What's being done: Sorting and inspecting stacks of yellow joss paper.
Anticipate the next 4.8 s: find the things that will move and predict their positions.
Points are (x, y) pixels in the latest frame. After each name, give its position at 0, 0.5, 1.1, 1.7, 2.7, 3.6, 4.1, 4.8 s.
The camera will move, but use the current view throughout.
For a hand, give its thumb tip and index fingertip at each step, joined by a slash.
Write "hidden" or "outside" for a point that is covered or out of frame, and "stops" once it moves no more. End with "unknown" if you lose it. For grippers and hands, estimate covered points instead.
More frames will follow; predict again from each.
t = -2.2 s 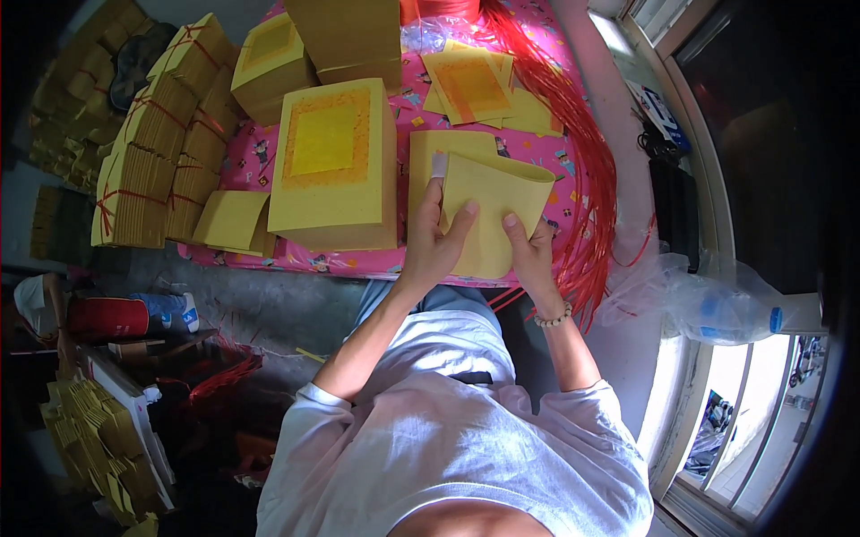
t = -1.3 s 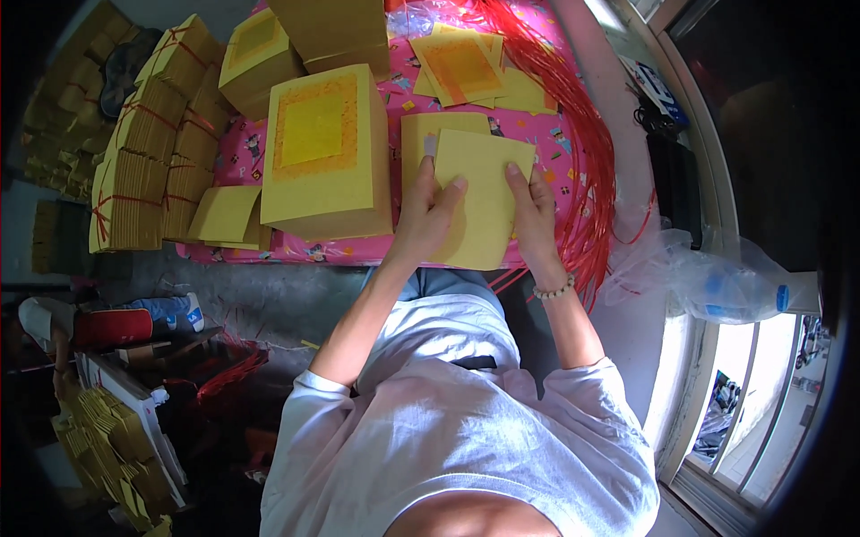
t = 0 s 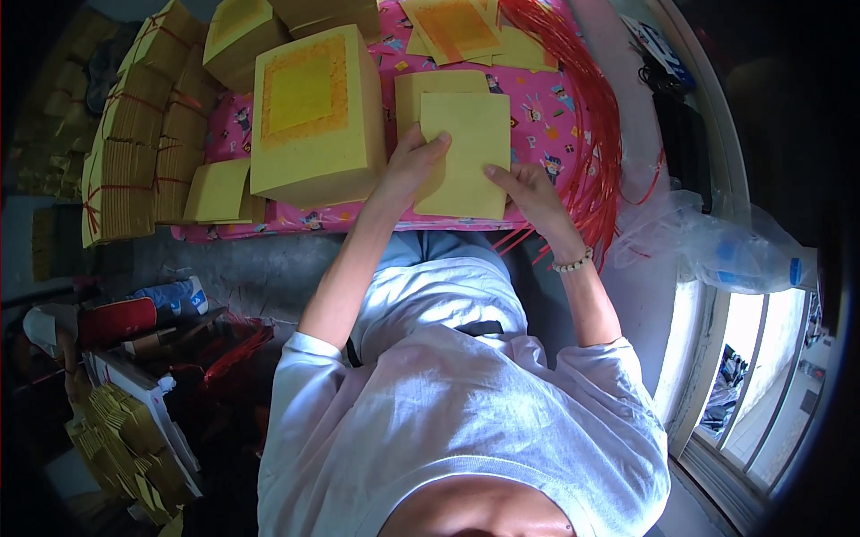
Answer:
bunch of yellow joss paper with silver foil: (464, 152) (456, 141) (475, 181) (547, 130) (542, 133) (555, 128) stops
bunch of yellow joss paper with silver foil: (419, 97) (419, 97) (419, 97) (419, 97) (419, 97) (445, 121) (443, 106) (497, 97)
left hand: (448, 135)/(451, 124) (438, 128)/(432, 117) (453, 166)/(450, 142) (440, 149)/(432, 130) (446, 196)/(445, 178) (442, 194)/(441, 178) (448, 172)/(456, 151) (454, 183)/(470, 171)
right hand: (490, 165)/(483, 184) (485, 192)/(475, 196) (511, 155)/(499, 158) (595, 145)/(590, 141) (577, 149)/(587, 132) (491, 178)/(491, 171) (491, 159)/(497, 132) (491, 182)/(500, 107)

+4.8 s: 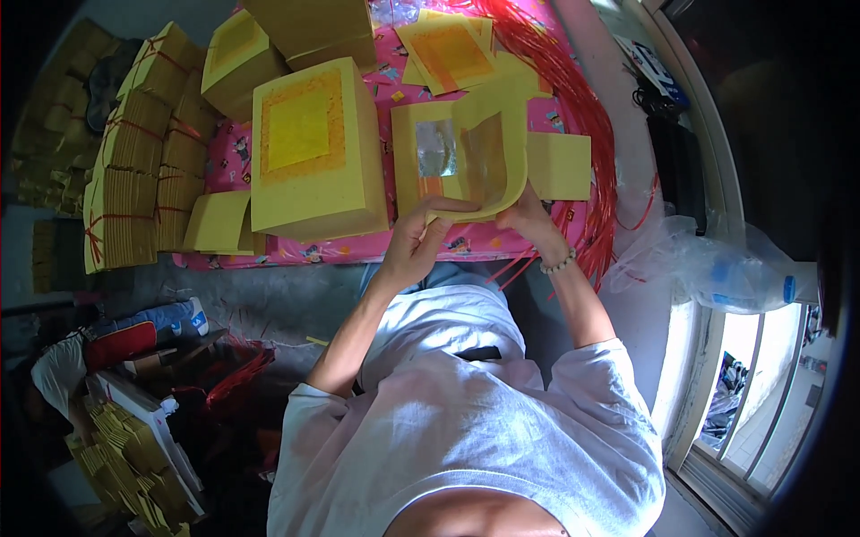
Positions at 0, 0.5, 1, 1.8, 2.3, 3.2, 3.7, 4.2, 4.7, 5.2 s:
bunch of yellow joss paper with silver foil: (492, 154) (483, 176) (496, 211) (469, 177) (457, 171) (467, 181) (469, 183) (472, 193) (480, 193) (477, 210)
left hand: (451, 220)/(466, 207) (468, 232)/(481, 215) (465, 234)/(485, 221) (455, 182)/(441, 147) (451, 178)/(442, 150) (463, 158)/(458, 137) (466, 155)/(467, 136) (466, 174)/(468, 154) (458, 177)/(452, 161) (451, 181)/(452, 163)
right hand: (487, 218)/(496, 139) (475, 248)/(476, 175) (487, 253)/(488, 186) (468, 195)/(485, 154) (462, 194)/(477, 151) (487, 158)/(495, 138) (491, 156)/(486, 147) (490, 186)/(503, 155) (501, 181)/(503, 156) (514, 160)/(500, 159)

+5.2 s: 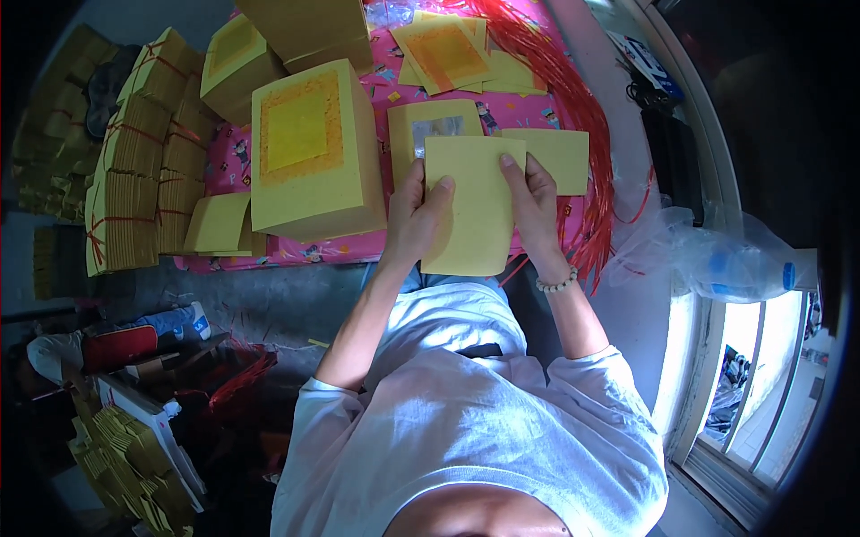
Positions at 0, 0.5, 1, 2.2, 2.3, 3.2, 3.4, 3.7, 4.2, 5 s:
bunch of yellow joss paper with silver foil: (472, 201) (463, 206) (459, 202) (473, 203) (484, 214) (506, 241) (550, 181) (551, 161) (550, 162) (557, 166)
left hand: (448, 178)/(449, 160) (442, 178)/(445, 161) (442, 172)/(442, 158) (434, 184)/(432, 161) (441, 191)/(440, 169) (477, 224)/(473, 213) (492, 183)/(484, 161) (516, 158)/(495, 123) (508, 158)/(496, 124) (506, 158)/(504, 126)
right hand: (509, 156)/(496, 155) (491, 186)/(477, 189) (487, 197)/(478, 204) (505, 212)/(495, 221) (505, 207)/(494, 215) (529, 229)/(522, 224) (582, 189)/(573, 187) (583, 172)/(578, 171) (575, 175)/(578, 177) (556, 176)/(568, 163)

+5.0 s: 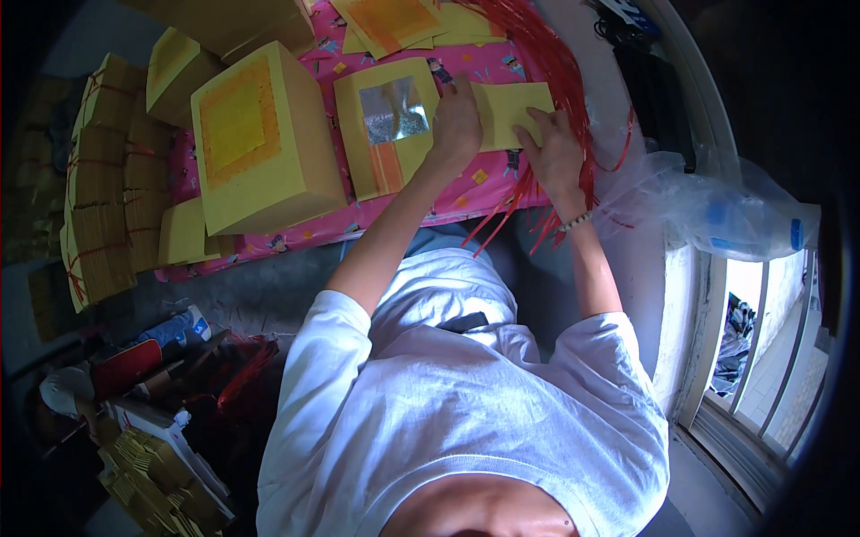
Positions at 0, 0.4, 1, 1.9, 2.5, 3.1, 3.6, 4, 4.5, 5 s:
bunch of yellow joss paper with silver foil: (392, 124) (392, 124) (392, 124) (390, 121) (385, 106) (437, 149) (436, 149) (423, 157) (425, 148) (429, 149)
left hand: (468, 113)/(461, 80) (434, 152)/(436, 129) (406, 191)/(400, 175) (397, 180)/(396, 174) (393, 167)/(394, 123) (430, 203)/(451, 195) (411, 172)/(388, 159) (408, 154)/(396, 131) (402, 140)/(409, 124) (406, 136)/(412, 124)
right hand: (526, 126)/(537, 111) (521, 124)/(528, 109) (452, 182)/(446, 163) (448, 166)/(447, 162) (443, 126)/(453, 92) (506, 149)/(437, 129) (436, 171)/(440, 136) (432, 152)/(433, 126) (434, 140)/(432, 121) (433, 140)/(436, 117)

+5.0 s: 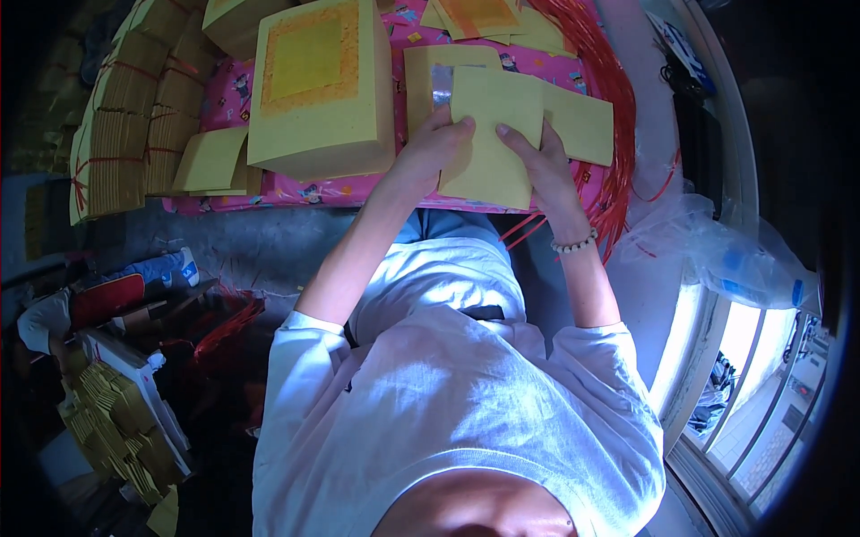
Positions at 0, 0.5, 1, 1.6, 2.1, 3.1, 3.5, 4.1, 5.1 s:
bunch of yellow joss paper with silver foil: (493, 136) (497, 128) (512, 133) (505, 142) (496, 155) (484, 137) (486, 135) (495, 149) (573, 117)
left hand: (474, 118)/(479, 108) (478, 129)/(473, 102) (487, 141)/(484, 120) (482, 138)/(479, 118) (475, 143)/(477, 120) (465, 124)/(467, 112) (467, 123)/(467, 110) (469, 132)/(467, 109) (541, 106)/(519, 75)
right hand: (502, 128)/(505, 108) (503, 133)/(513, 104) (514, 149)/(517, 126) (531, 133)/(519, 120) (547, 110)/(530, 124) (507, 153)/(496, 154) (515, 165)/(503, 165) (539, 156)/(522, 155) (614, 140)/(606, 138)

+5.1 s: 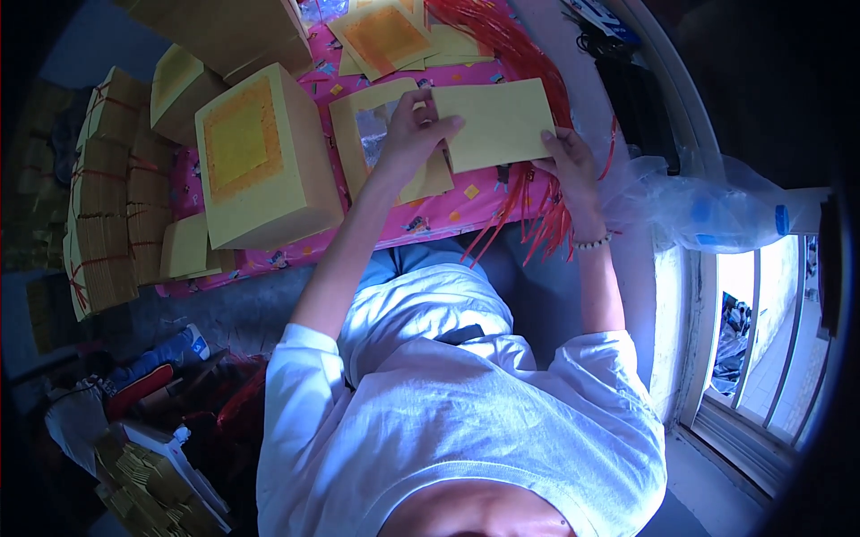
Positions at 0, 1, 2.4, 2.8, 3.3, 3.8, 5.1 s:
left hand: (462, 122)/(437, 98) (463, 128)/(448, 99) (399, 206)/(398, 189) (394, 202)/(394, 195) (389, 199)/(390, 195) (405, 204)/(396, 191) (397, 202)/(396, 186)
right hand: (548, 131)/(542, 130) (541, 139)/(555, 131) (440, 196)/(429, 182) (435, 189)/(438, 187) (432, 185)/(436, 182) stops

